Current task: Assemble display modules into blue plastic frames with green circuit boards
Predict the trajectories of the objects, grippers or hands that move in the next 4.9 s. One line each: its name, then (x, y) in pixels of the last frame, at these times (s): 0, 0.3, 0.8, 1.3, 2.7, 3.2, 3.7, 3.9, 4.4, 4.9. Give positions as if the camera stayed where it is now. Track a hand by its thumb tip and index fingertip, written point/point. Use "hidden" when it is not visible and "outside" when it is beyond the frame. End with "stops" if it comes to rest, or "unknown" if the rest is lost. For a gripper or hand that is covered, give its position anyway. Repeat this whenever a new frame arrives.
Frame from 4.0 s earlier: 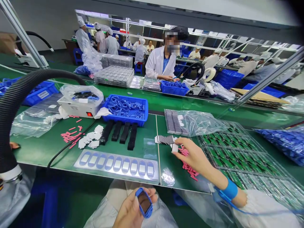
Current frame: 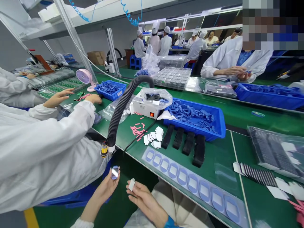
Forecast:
blue plastic frame with display: (115, 172) (152, 199) outside outside hidden hidden hidden outside outside outside
white backing sheet: (132, 184) (180, 201) outside outside hidden hidden hidden (254, 224) outside outside
left hand: (115, 170)/(119, 166) (144, 193)/(152, 186) outside/(219, 207) outside/(234, 215) unknown
right hand: (131, 187)/(129, 183) (188, 205)/(169, 196) outside/(239, 223) outside outside unknown

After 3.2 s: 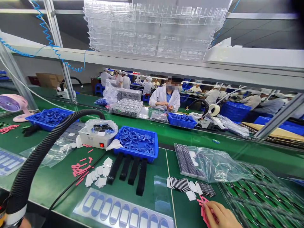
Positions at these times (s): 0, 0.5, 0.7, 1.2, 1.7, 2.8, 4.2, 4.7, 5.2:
clear strip of blue faceplates: (123, 214) (123, 214) (123, 214) (123, 214) (123, 214) (123, 214) (143, 218) (158, 195) (157, 196)

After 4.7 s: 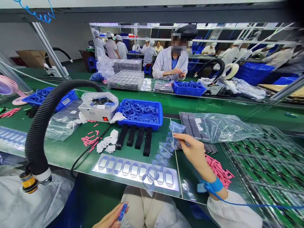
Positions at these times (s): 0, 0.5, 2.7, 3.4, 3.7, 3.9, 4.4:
blue plastic frame with display: hidden (128, 198) outside (30, 226) (71, 198) (89, 205) (135, 199)
blue-bordered clear faceplate: (148, 182) (152, 183) (49, 199) (54, 205) (87, 208) (118, 193) (162, 191)
right hand: (179, 138)/(171, 137) (159, 195)/(156, 185) (56, 187)/(46, 195) (59, 195)/(50, 208) (91, 199)/(83, 210) (122, 188)/(110, 193) (169, 189)/(152, 187)

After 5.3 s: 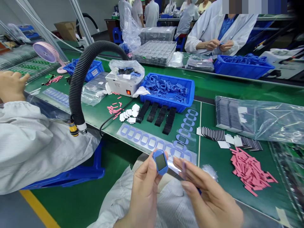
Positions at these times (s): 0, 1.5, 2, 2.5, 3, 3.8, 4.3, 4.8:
blue plastic frame with display: (161, 162) (172, 170) (174, 182) (173, 179) (172, 178) (173, 183) (172, 175) (174, 169)
blue-bordered clear faceplate: (183, 168) (174, 171) (174, 185) (173, 181) (172, 180) (173, 185) (172, 177) (174, 171)
left hand: (152, 155)/(162, 151) (167, 184)/(171, 166) (165, 186)/(173, 179) (172, 180)/(176, 177) (164, 174)/(171, 176) (172, 185)/(173, 183) (166, 177)/(172, 175) (168, 172)/(173, 168)
right hand: (179, 180)/(182, 162) (167, 177)/(176, 161) (178, 181)/(171, 172) (176, 180)/(171, 177) (163, 180)/(173, 171) (180, 182)/(177, 176) (178, 180)/(176, 175) (170, 173)/(175, 162)

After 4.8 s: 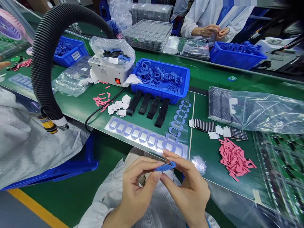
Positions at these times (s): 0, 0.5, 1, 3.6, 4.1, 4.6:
blue plastic frame with display: (165, 167) (163, 173) (162, 183) hidden hidden (182, 190)
white backing sheet: hidden hidden (163, 177) hidden hidden (182, 190)
blue-bordered clear faceplate: (165, 169) (163, 175) hidden hidden hidden hidden
green circuit board: hidden hidden hidden (302, 204) outside (244, 192)
left hand: (159, 171)/(164, 166) (158, 174)/(162, 173) (154, 178)/(165, 178) unknown
right hand: (161, 169)/(167, 159) (165, 175)/(165, 173) (173, 178)/(164, 176) outside outside (267, 205)/(250, 202)

